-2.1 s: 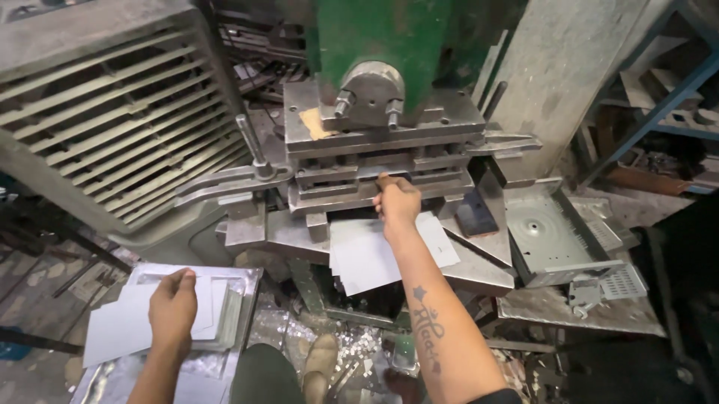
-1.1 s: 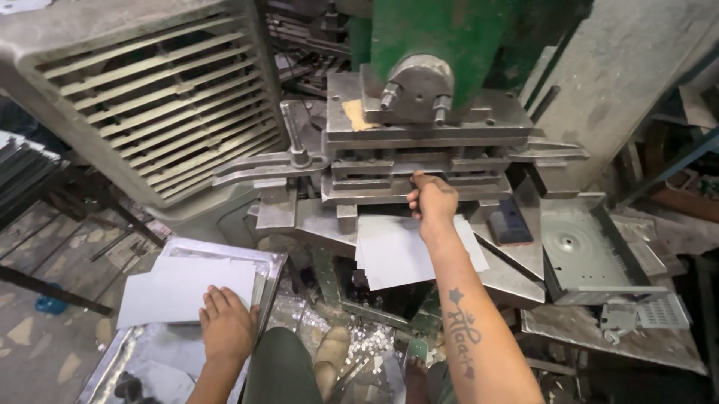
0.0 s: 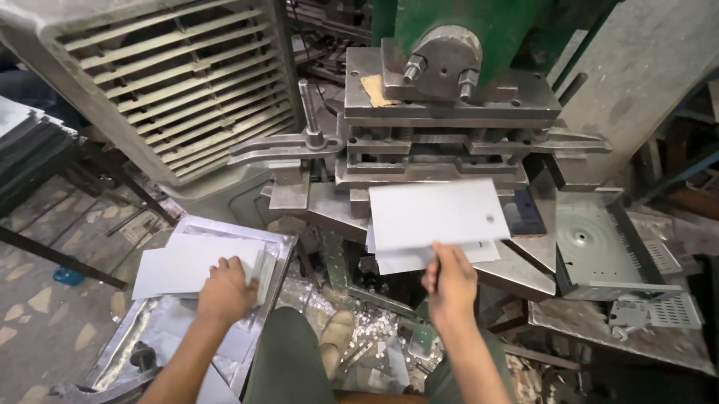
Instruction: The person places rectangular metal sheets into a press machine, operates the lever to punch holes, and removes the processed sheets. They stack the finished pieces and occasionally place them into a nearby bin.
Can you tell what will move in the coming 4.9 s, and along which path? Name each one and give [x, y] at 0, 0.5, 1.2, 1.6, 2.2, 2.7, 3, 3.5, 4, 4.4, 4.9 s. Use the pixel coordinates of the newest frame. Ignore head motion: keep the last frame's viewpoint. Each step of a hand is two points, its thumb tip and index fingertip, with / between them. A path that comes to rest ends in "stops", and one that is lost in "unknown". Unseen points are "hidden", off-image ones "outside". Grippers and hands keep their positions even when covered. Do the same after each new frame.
rectangular metal sheet: [438, 214] [437, 236] [437, 236] [437, 236] [437, 236] [437, 236] [437, 236] hidden hidden hidden hidden
rectangular metal sheet: [208, 269] [356, 207] [443, 151] [442, 156] [444, 157] [443, 158] [443, 178] [436, 239] stops
rectangular metal sheet: [169, 273] [169, 273] [169, 273] [204, 270] [215, 264] [215, 262] [210, 261] [215, 252] [463, 187] [467, 168] [443, 173]
left hand: [254, 284]/[233, 269] [278, 213]/[289, 207] [282, 231]/[277, 229] [266, 277]/[237, 259] [263, 284]/[247, 259] [261, 284]/[249, 259] [254, 286]/[249, 261] [175, 243]/[167, 227] [377, 183]/[381, 177] [325, 207]/[331, 203] [274, 280]/[250, 262]
right hand: [437, 239]/[436, 251] [416, 258]/[411, 254] [426, 163]/[425, 162] [435, 164]/[433, 167] [435, 166]/[433, 170] [443, 162]/[438, 163] [441, 200]/[437, 205] [430, 267]/[424, 278] [428, 212]/[419, 214] [431, 176]/[425, 182] [457, 190]/[453, 189]

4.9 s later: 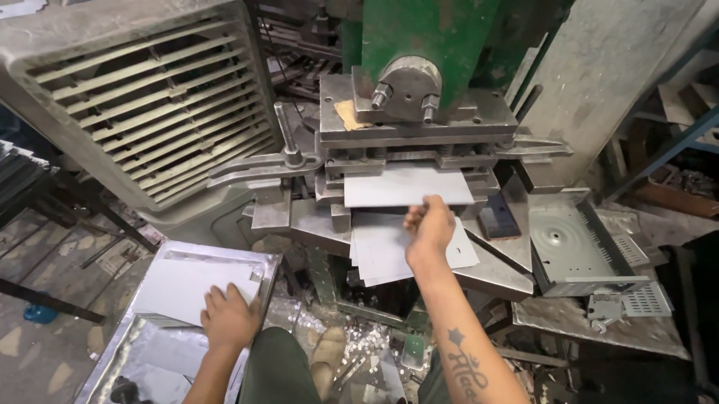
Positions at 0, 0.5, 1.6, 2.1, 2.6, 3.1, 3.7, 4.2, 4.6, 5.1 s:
rectangular metal sheet: [407, 186] [408, 169] [410, 166] [412, 168] [412, 244] stops
rectangular metal sheet: [197, 290] [197, 290] [197, 290] [197, 290] [203, 300] [388, 218] [412, 177] [392, 175] [414, 174] [407, 168]
left hand: [256, 303]/[230, 286] [261, 331]/[228, 290] [259, 331]/[228, 289] [248, 333]/[229, 289] [234, 323]/[225, 293] [324, 214]/[331, 212] [283, 240]/[287, 238] [258, 323]/[229, 284] [261, 327]/[229, 283] [261, 329]/[227, 283]
right hand: [428, 200]/[424, 200] [404, 182]/[394, 178] [413, 173]/[406, 173] [415, 174]/[410, 175] [415, 272]/[408, 277] [392, 257]/[386, 251] [398, 184]/[395, 186] [404, 184]/[398, 181] [402, 183]/[398, 180] [419, 175]/[410, 173]

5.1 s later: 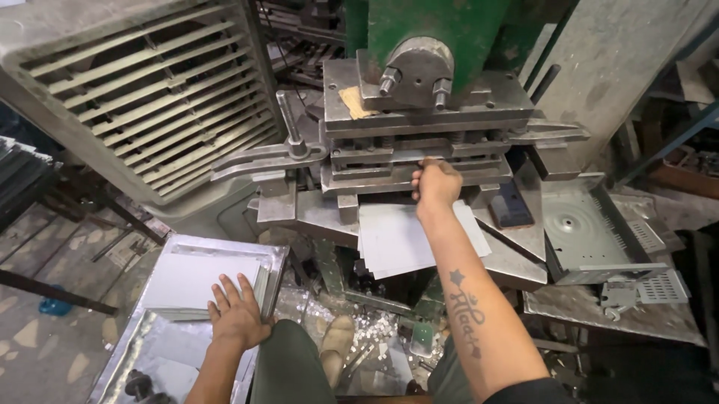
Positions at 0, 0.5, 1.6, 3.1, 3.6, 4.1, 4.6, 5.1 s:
rectangular metal sheet: [419, 155] [419, 157] [433, 227] [430, 243] stops
rectangular metal sheet: [200, 282] [200, 282] [201, 295] [188, 279] [387, 208] [422, 152] [424, 154] [422, 158]
left hand: [273, 321]/[238, 276] [271, 323]/[237, 278] [249, 331]/[239, 292] [212, 288]/[195, 277] [319, 219]/[327, 210] [329, 217]/[342, 219] [269, 256]/[275, 253] [218, 272]/[182, 274]
right hand: [430, 162]/[421, 161] [415, 163]/[409, 163] [418, 254]/[417, 261] [407, 316]/[398, 327] [402, 252]/[392, 242] [400, 162]/[398, 164] [416, 162]/[416, 165] [414, 164]/[412, 166]

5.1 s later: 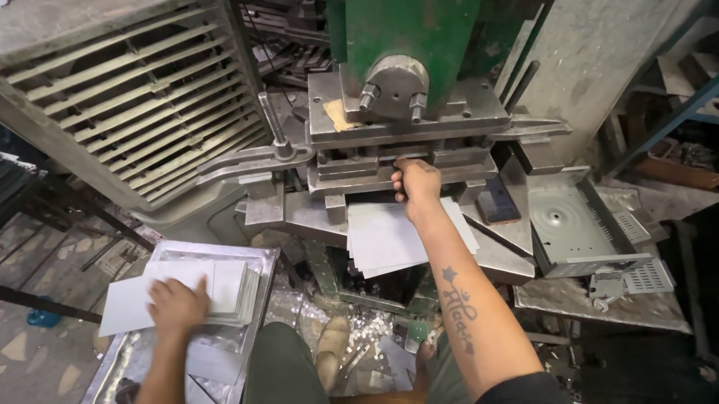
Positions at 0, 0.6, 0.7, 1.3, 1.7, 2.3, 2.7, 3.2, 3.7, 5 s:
rectangular metal sheet: [404, 156] [411, 176] [416, 202] [412, 235] [412, 235] [412, 235] [412, 235] [412, 235] hidden hidden
rectangular metal sheet: [157, 301] [175, 293] [173, 282] [396, 193] [405, 157] [406, 151] [406, 152] [406, 168] [408, 237] [408, 237]
rectangular metal sheet: hidden [157, 304] [157, 304] [157, 304] [157, 304] [157, 304] [196, 288] [213, 282] [280, 227] [404, 152]
left hand: [208, 275]/[171, 279] [212, 303]/[196, 276] [157, 285]/[150, 271] [329, 215]/[331, 206] [332, 207]/[343, 202] [232, 243]/[235, 236] [266, 305]/[232, 284] [227, 324]/[232, 291] [191, 239]/[198, 236] [226, 260]/[208, 264]
right hand: [399, 162]/[397, 164] [411, 196]/[407, 197] [418, 231]/[414, 233] [394, 225]/[385, 231] [389, 164]/[387, 169] [401, 160]/[400, 162] [403, 157]/[396, 159] [404, 179]/[400, 181] [400, 274]/[397, 282] [401, 159]/[400, 162]

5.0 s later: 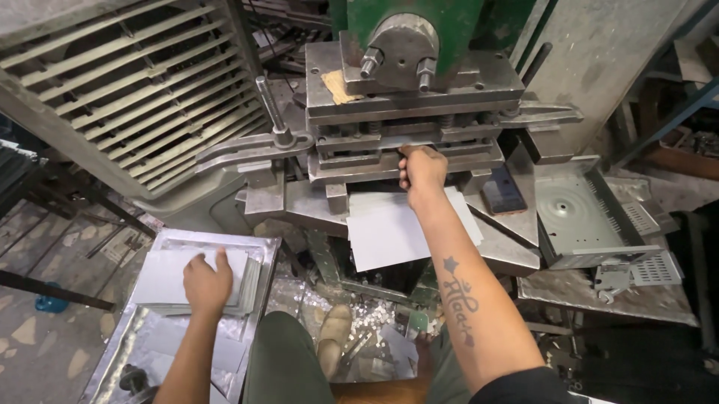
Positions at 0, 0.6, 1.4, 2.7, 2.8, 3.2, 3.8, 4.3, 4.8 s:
rectangular metal sheet: [407, 141] [410, 145] [414, 228] [414, 228] [414, 228] [414, 228] hidden hidden hidden
rectangular metal sheet: [187, 277] [196, 284] [292, 214] [410, 137] [410, 138] [410, 142] [413, 221] [412, 227] [412, 227]
rectangular metal sheet: hidden hidden hidden [192, 275] [192, 275] [192, 275] [192, 278] [274, 229] [404, 152]
left hand: [226, 252]/[208, 256] [249, 307]/[234, 285] [210, 231]/[219, 228] [233, 255]/[215, 257] [248, 280]/[215, 274] [256, 290]/[229, 290] [256, 295]/[226, 273] [193, 231]/[202, 233] [337, 166]/[349, 171]
right hand: [404, 148]/[403, 151] [414, 146]/[407, 148] [394, 257]/[384, 258] [410, 146]/[407, 149] [412, 145]/[406, 146] [413, 144]/[409, 147] [419, 248]/[415, 254] [410, 249]/[400, 256] [401, 160]/[394, 166]

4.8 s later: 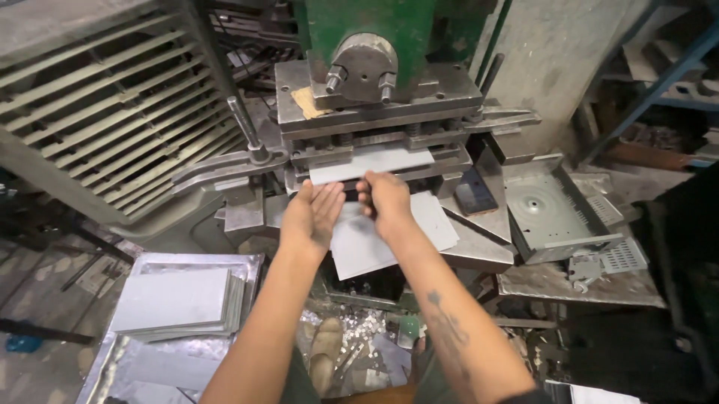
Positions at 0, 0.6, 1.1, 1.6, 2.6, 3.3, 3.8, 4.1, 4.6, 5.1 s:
rectangular metal sheet: [372, 165] [375, 154] [375, 150] [374, 154] [380, 237] [380, 237] [380, 237] [380, 237] [380, 237] hidden
rectangular metal sheet: [171, 300] [171, 300] [171, 300] [167, 302] [367, 162] [375, 151] [381, 151] [373, 155] [377, 168] [398, 230]
rectangular metal sheet: hidden hidden hidden hidden [164, 299] [164, 299] [164, 299] [167, 302] [157, 298] [303, 221]
left hand: [307, 182]/[320, 186] [212, 273]/[192, 279] [221, 323]/[206, 297] [215, 305]/[197, 291] [299, 185]/[308, 184] [199, 257]/[185, 264] [229, 312]/[210, 295] [198, 289]/[155, 288] [197, 296]/[178, 285] [233, 239]/[250, 233]
right hand: [370, 173]/[364, 178] [374, 161]/[372, 162] [378, 156]/[370, 160] [379, 159]/[373, 159] [362, 174]/[359, 180] [372, 160]/[370, 163] [379, 157]/[372, 160] [374, 156]/[369, 161] [375, 185]/[377, 192] [373, 249]/[370, 249]

